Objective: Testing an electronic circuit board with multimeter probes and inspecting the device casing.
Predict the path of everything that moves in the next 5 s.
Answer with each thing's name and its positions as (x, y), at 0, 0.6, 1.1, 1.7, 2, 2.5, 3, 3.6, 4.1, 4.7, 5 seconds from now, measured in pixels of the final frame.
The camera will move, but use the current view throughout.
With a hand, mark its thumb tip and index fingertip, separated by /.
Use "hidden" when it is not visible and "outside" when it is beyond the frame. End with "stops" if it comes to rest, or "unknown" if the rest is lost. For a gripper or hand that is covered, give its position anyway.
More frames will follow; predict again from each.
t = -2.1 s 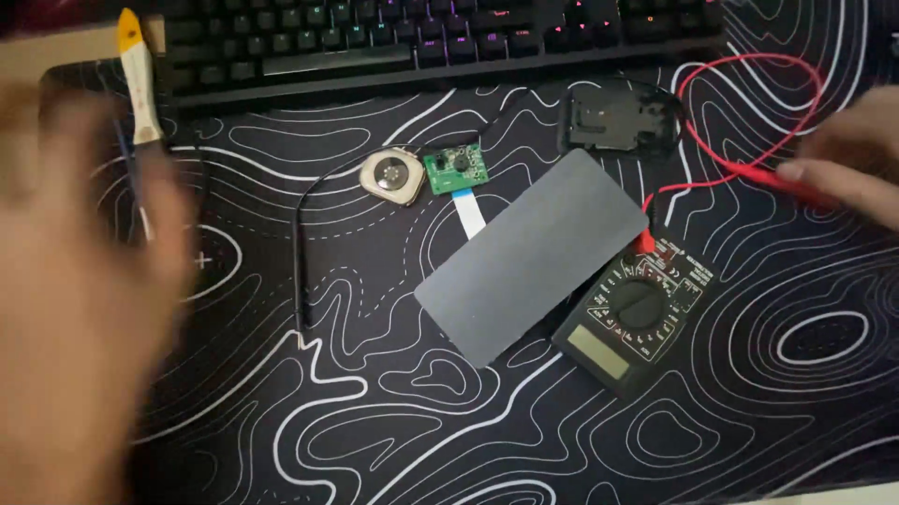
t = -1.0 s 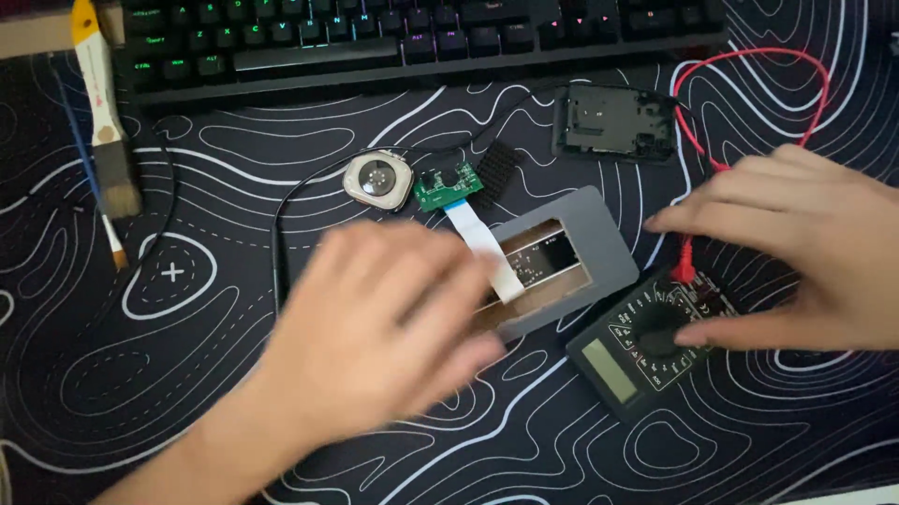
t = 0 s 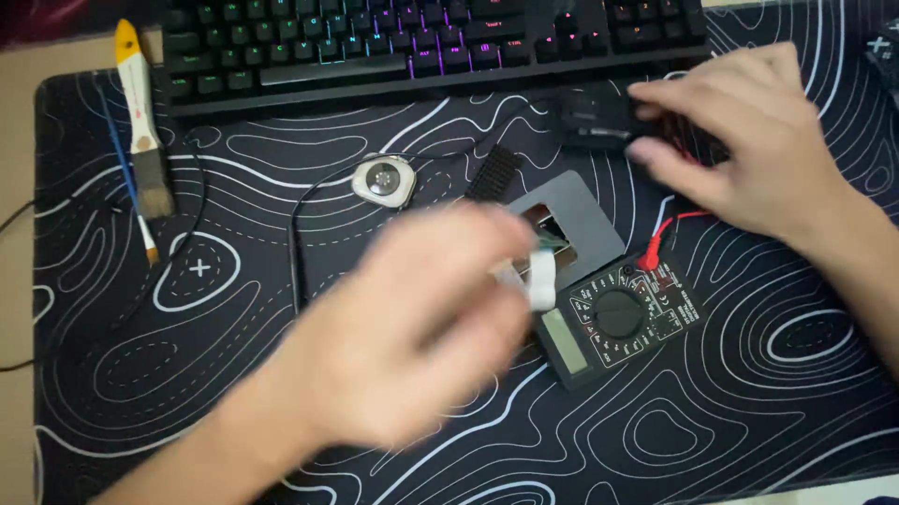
gray device casing: (562, 231) (562, 231) (562, 231) (562, 231) (562, 231) (562, 231) (562, 231) (562, 231) (542, 254) (551, 267) (545, 254)
green circuit board with ribbon cable: (541, 241) (546, 242) (551, 231) (558, 219) (525, 232) (536, 237) (524, 224) (501, 226) (482, 228) (496, 232) (504, 234)
black plastic cover: (604, 118) (619, 124) (631, 128) (624, 136) (622, 140) (619, 140) (616, 140) (617, 142) (614, 142) (629, 165) (629, 165)
left hand: (504, 320)/(511, 276) (575, 308)/(511, 198) (590, 250)/(534, 258) (575, 267)/(545, 262) (525, 267)/(500, 285) (529, 246)/(507, 254) (522, 245)/(512, 252) (497, 248)/(523, 234) (503, 255)/(503, 239) (508, 263)/(531, 237) (494, 248)/(502, 255)
right hand: (638, 144)/(638, 96) (645, 150)/(642, 102) (704, 101)/(666, 89) (686, 117)/(656, 102) (684, 122)/(655, 105) (679, 124)/(652, 106) (676, 126)/(651, 108) (675, 126)/(649, 108) (676, 126)/(650, 106) (559, 306)/(528, 185) (559, 286)/(525, 192)

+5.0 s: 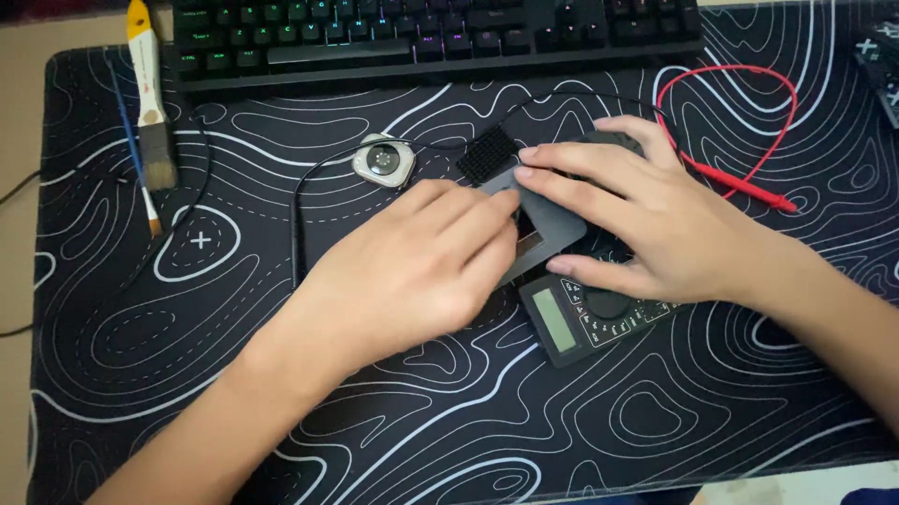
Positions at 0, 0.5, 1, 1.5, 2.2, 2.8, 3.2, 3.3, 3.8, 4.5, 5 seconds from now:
gray device casing: (537, 227) (533, 225) (527, 228) (474, 230) (509, 190) (515, 194) (463, 221) (458, 221) (463, 221) (489, 206) (487, 214)
green circuit board with ribbon cable: (498, 211) (512, 213) hidden hidden (497, 317) stops
black plastic cover: (614, 142) (614, 142) (614, 142) (614, 142) (634, 143) (698, 102) (485, 199) (480, 194) (495, 197) (512, 214) (514, 185)
left hand: (489, 227)/(496, 233) (503, 248)/(480, 251) (490, 210)/(469, 236) (542, 314)/(576, 295) (484, 265)/(493, 161) (495, 264)/(481, 145) (497, 263)/(473, 135) (497, 264)/(473, 137) (497, 265)/(480, 142) (493, 271)/(480, 144) (497, 267)/(476, 135)
right hand: (551, 269)/(521, 176) (553, 269)/(523, 177) (555, 268)/(528, 176) (558, 259)/(532, 174) (625, 189)/(611, 128) (664, 149)/(708, 93) (515, 246)/(491, 188) (528, 240)/(489, 194) (542, 233)/(523, 214) (539, 281)/(503, 201) (537, 231)/(506, 166)

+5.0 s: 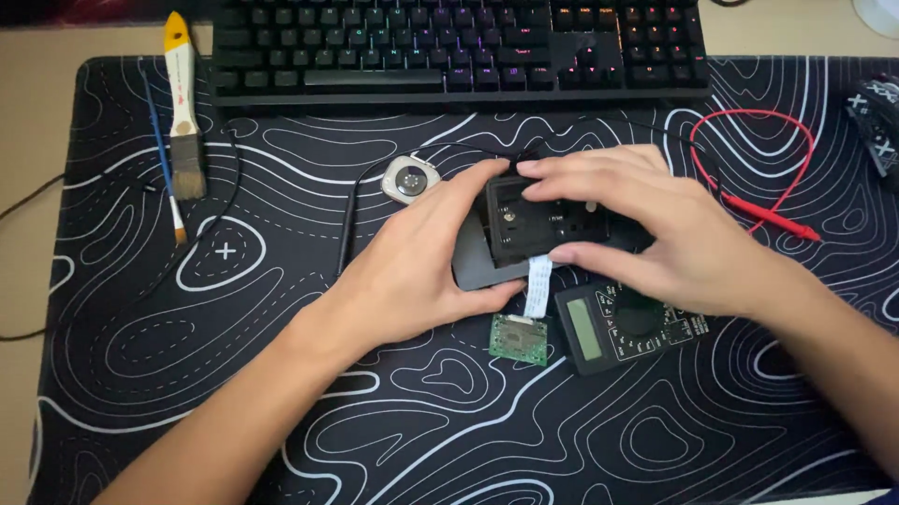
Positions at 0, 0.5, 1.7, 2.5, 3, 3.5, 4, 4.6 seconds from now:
gray device casing: (513, 241) (510, 240) (548, 222) (548, 222) (548, 222) (548, 222) (565, 173) (549, 170)
green circuit board with ribbon cable: (518, 339) (518, 339) (511, 340) (511, 376) (541, 354) (546, 363) (554, 314) (554, 306)
black plastic cover: (545, 217) (538, 226) (555, 164) stops
black digital multimeter: (631, 320) (631, 320) (622, 333) (595, 324) (573, 324) (571, 320) (571, 320) (563, 328)
left hand: (517, 292)/(504, 166) (518, 289)/(504, 193) (488, 363)/(486, 321) (503, 410)/(496, 349) (539, 387)/(521, 337) (541, 394)/(522, 343) (548, 347)/(531, 299) (561, 344)/(524, 299)
right hand: (559, 260)/(533, 198) (560, 255)/(525, 202) (671, 366)/(636, 283) (631, 373)/(600, 282) (594, 380)/(568, 288) (602, 336)/(581, 270) (608, 236)/(597, 126) (634, 370)/(602, 272)

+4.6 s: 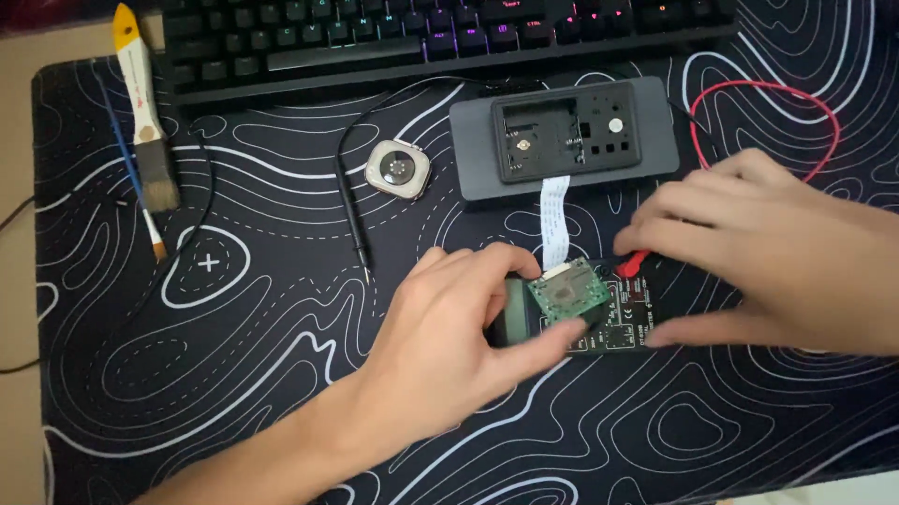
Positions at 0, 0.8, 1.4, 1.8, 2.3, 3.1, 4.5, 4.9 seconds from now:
green circuit board with ribbon cable: (567, 292) (581, 295) (587, 283) (585, 281) (585, 281) (585, 281) (595, 276) (591, 277)
red multimeter probe: (843, 173) (843, 173) (731, 226) (798, 196) (869, 106) (805, 274) (744, 268) (747, 272)
black multimeter probe: (354, 217) (354, 217) (354, 217) (351, 207) (365, 160) (621, 311) (585, 322) (573, 329)
left hand: (576, 336)/(532, 289) (587, 330)/(551, 285) (564, 308)/(495, 298) (369, 236)/(330, 289) (398, 189)/(406, 223) (584, 308)/(583, 287) (583, 307)/(602, 279) (580, 305)/(592, 283)
right hand: (659, 353)/(618, 248) (746, 209)/(701, 148) (751, 239)/(787, 225) (787, 209)/(801, 222) (726, 151)/(746, 139) (670, 278)/(667, 261) (657, 278)/(644, 262) (656, 278)/(645, 262)

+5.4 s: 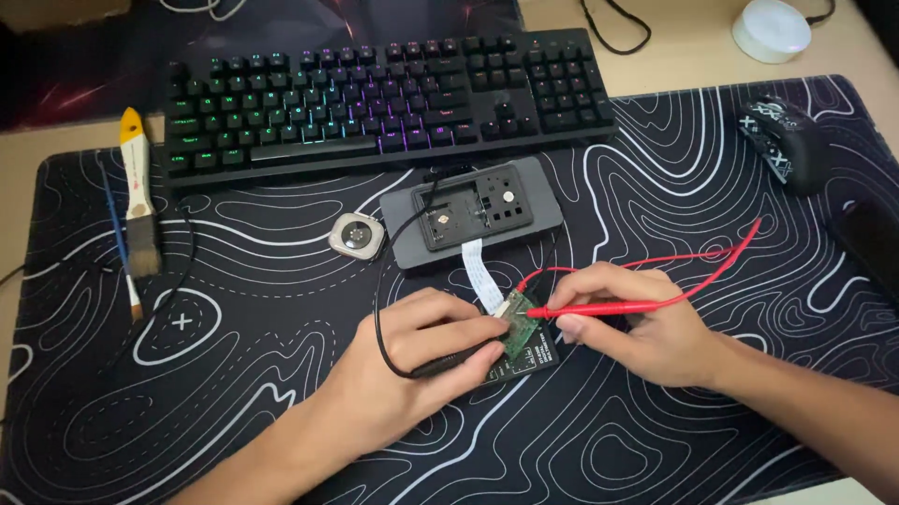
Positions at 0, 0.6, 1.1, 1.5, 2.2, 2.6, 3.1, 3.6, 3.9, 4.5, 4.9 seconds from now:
red multimeter probe: (596, 309) (594, 313) (594, 314) (596, 316) (597, 316) (600, 309) (590, 277) stops
black multimeter probe: (449, 361) (453, 369) (449, 365) (449, 365) (434, 351) stops
right hand: (563, 322)/(552, 309) (562, 324)/(551, 308) (563, 326)/(550, 309) (565, 325)/(552, 310) (563, 325)/(554, 312) (567, 321)/(555, 308) (566, 297)/(552, 286) stops

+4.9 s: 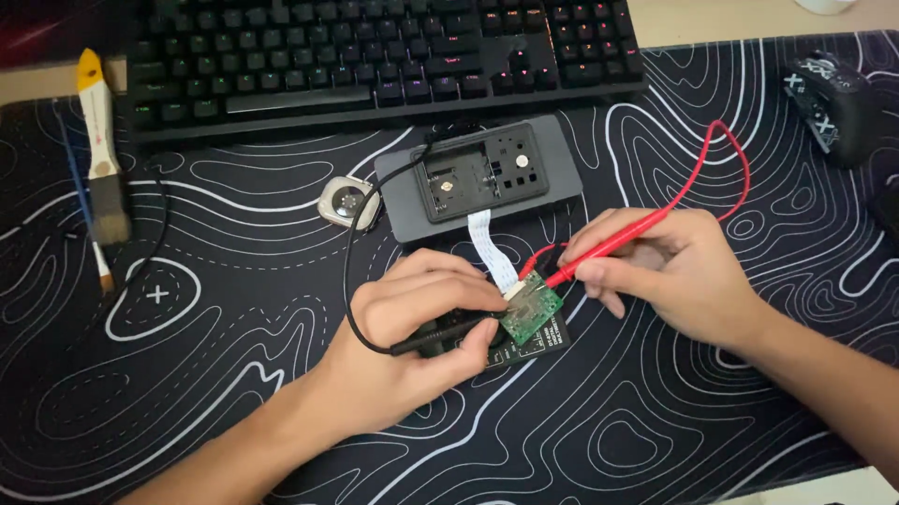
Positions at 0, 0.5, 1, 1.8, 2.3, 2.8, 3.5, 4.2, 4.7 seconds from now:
right hand: (580, 274)/(567, 262) (582, 281)/(576, 266) (569, 287)/(556, 277) (574, 274)/(562, 265) (572, 280)/(560, 271) stops

